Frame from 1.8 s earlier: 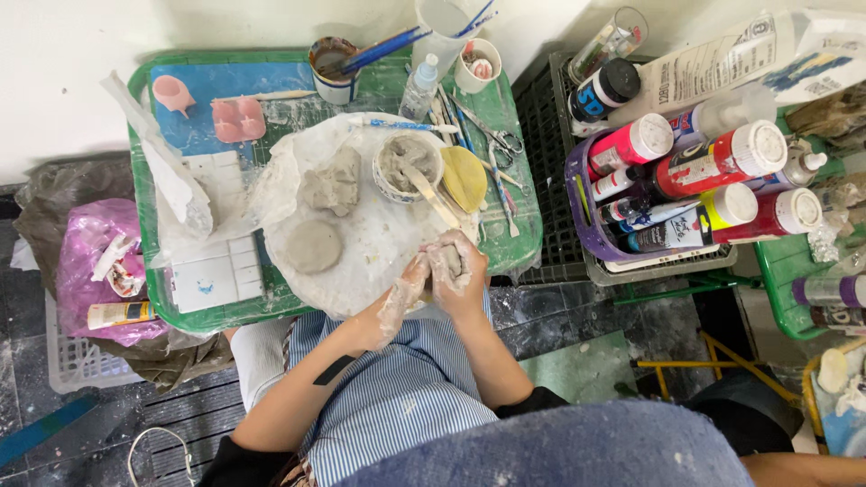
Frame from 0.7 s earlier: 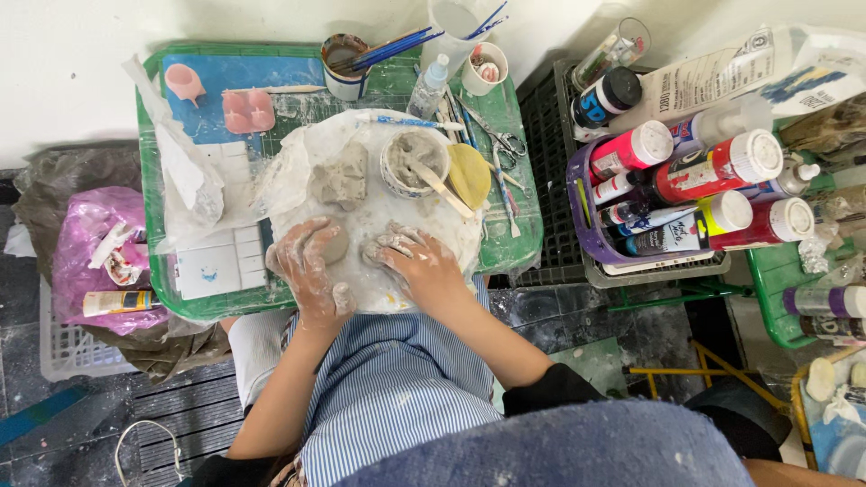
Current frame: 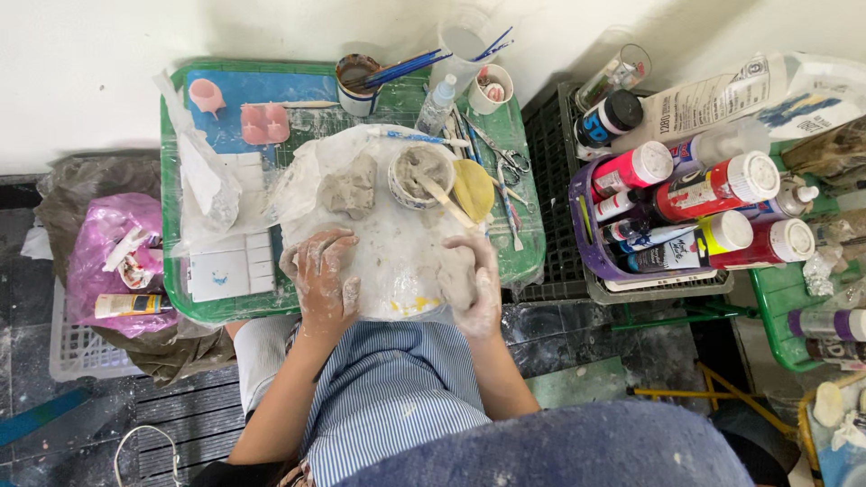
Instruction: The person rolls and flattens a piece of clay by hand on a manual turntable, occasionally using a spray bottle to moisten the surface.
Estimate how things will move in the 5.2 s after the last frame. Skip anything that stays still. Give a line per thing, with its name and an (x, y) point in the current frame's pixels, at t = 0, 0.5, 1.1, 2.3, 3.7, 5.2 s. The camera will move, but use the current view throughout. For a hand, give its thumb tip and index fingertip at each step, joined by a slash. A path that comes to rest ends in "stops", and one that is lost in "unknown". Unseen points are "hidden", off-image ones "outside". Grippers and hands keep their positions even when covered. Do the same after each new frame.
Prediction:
grey hand-sized clay ball: (456, 276) (446, 280) (405, 286) (476, 275) (482, 279) (454, 285)
left hand: (361, 273)/(353, 240) (360, 270)/(354, 238) (399, 261)/(414, 251) (408, 297)/(415, 269) (456, 329)/(461, 284) (442, 326)/(446, 267)
right hand: (482, 274)/(463, 242) (470, 265)/(453, 279) (421, 307)/(423, 282) (523, 250)/(490, 271) (484, 268)/(483, 262) (462, 263)/(452, 259)

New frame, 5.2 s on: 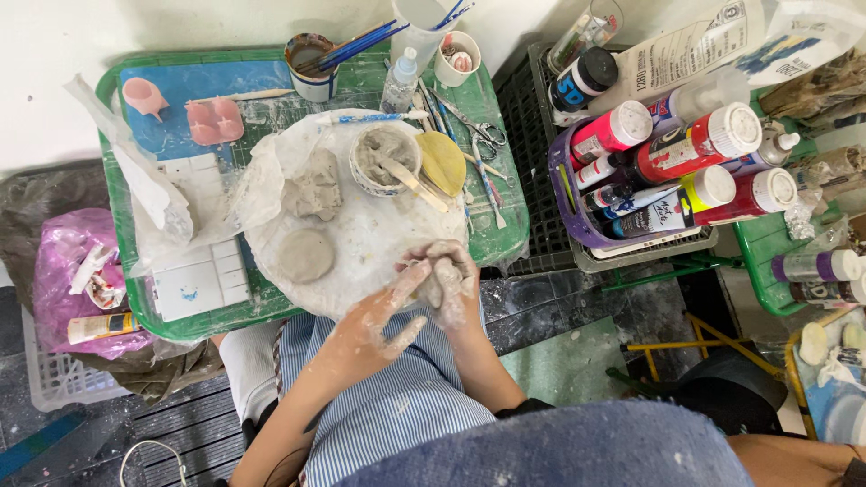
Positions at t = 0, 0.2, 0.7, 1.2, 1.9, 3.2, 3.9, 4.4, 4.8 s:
grey hand-sized clay ball: (433, 281) (453, 267) (424, 268) (394, 266) (394, 286) (449, 271) (375, 278) (424, 285) (418, 284)
left hand: (424, 326)/(422, 265) (410, 317)/(401, 272) (419, 301)/(401, 253) (391, 290)/(372, 257) (391, 287)/(382, 266) (384, 284)/(378, 235) (378, 261)/(381, 278) (438, 315)/(430, 253) (430, 285)/(421, 228)
right hand: (440, 257)/(430, 253) (488, 240)/(463, 255) (478, 259)/(444, 254) (396, 277)/(405, 242) (401, 270)/(399, 257) (433, 266)/(446, 238) (419, 284)/(424, 260) (463, 250)/(434, 282) (445, 265)/(417, 227)

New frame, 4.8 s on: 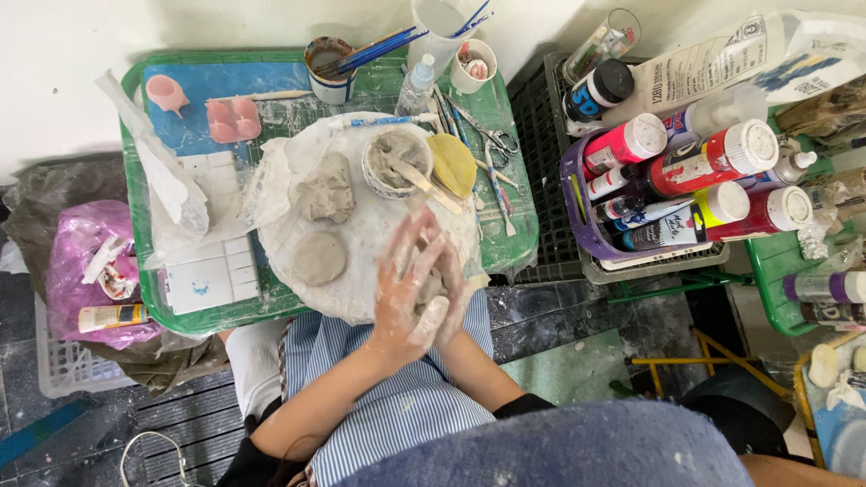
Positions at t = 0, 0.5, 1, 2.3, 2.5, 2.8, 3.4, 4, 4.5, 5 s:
grey hand-sized clay ball: (429, 285) (434, 296) (444, 302) (422, 317) (427, 311) (431, 305) (378, 290) (396, 302) (415, 298) (413, 297)
flat wooden stick: (429, 187) (429, 187) (429, 187) (429, 187) (429, 187) (429, 187) (425, 119) (429, 113) stops
left hand: (441, 286)/(434, 230) (423, 258)/(420, 209) (440, 297)/(450, 219) (462, 341)/(438, 244) (442, 329)/(431, 232) (423, 295)/(437, 271) (359, 275)/(386, 280) (381, 254)/(379, 198) (415, 282)/(387, 196) (353, 288)/(381, 228)
right hand: (455, 268)/(428, 230) (454, 261)/(450, 214) (447, 356)/(474, 247) (409, 330)/(397, 277) (430, 281)/(434, 242) (475, 320)/(509, 271) (443, 103)/(473, 72) (414, 269)/(413, 233) (441, 351)/(437, 244) (404, 272)/(413, 224)

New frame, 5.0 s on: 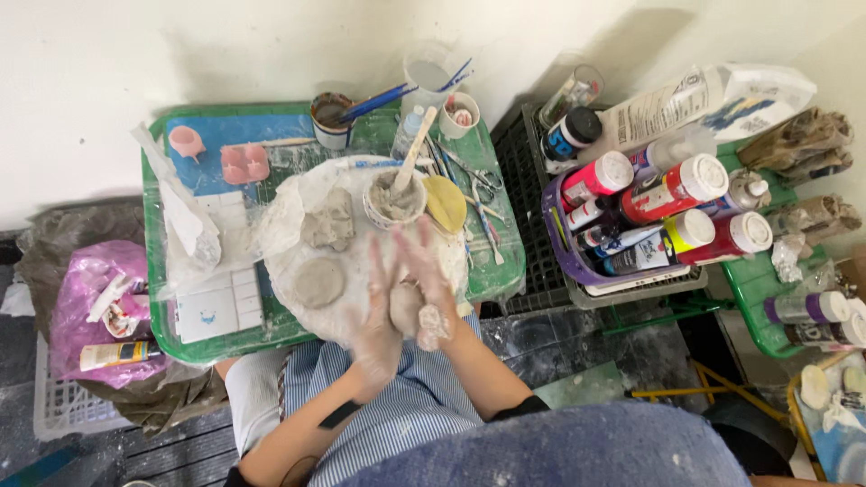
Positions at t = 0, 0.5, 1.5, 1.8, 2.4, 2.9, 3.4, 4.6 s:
grey hand-sized clay ball: (406, 307) (403, 287) (383, 289) (387, 288) (400, 314) (404, 305) (428, 293) (402, 310)
left hand: (351, 296)/(375, 244) (353, 305)/(377, 240) (358, 255)/(404, 244) (349, 264)/(363, 220) (386, 264)/(392, 218) (393, 252)/(400, 204) (393, 255)/(408, 216) (383, 277)/(394, 207)
right hand: (397, 285)/(404, 241) (412, 273)/(420, 207) (416, 310)/(433, 223) (407, 277)/(386, 242) (402, 332)/(415, 261) (436, 294)/(427, 233) (432, 275)/(451, 204) (397, 370)/(410, 264)

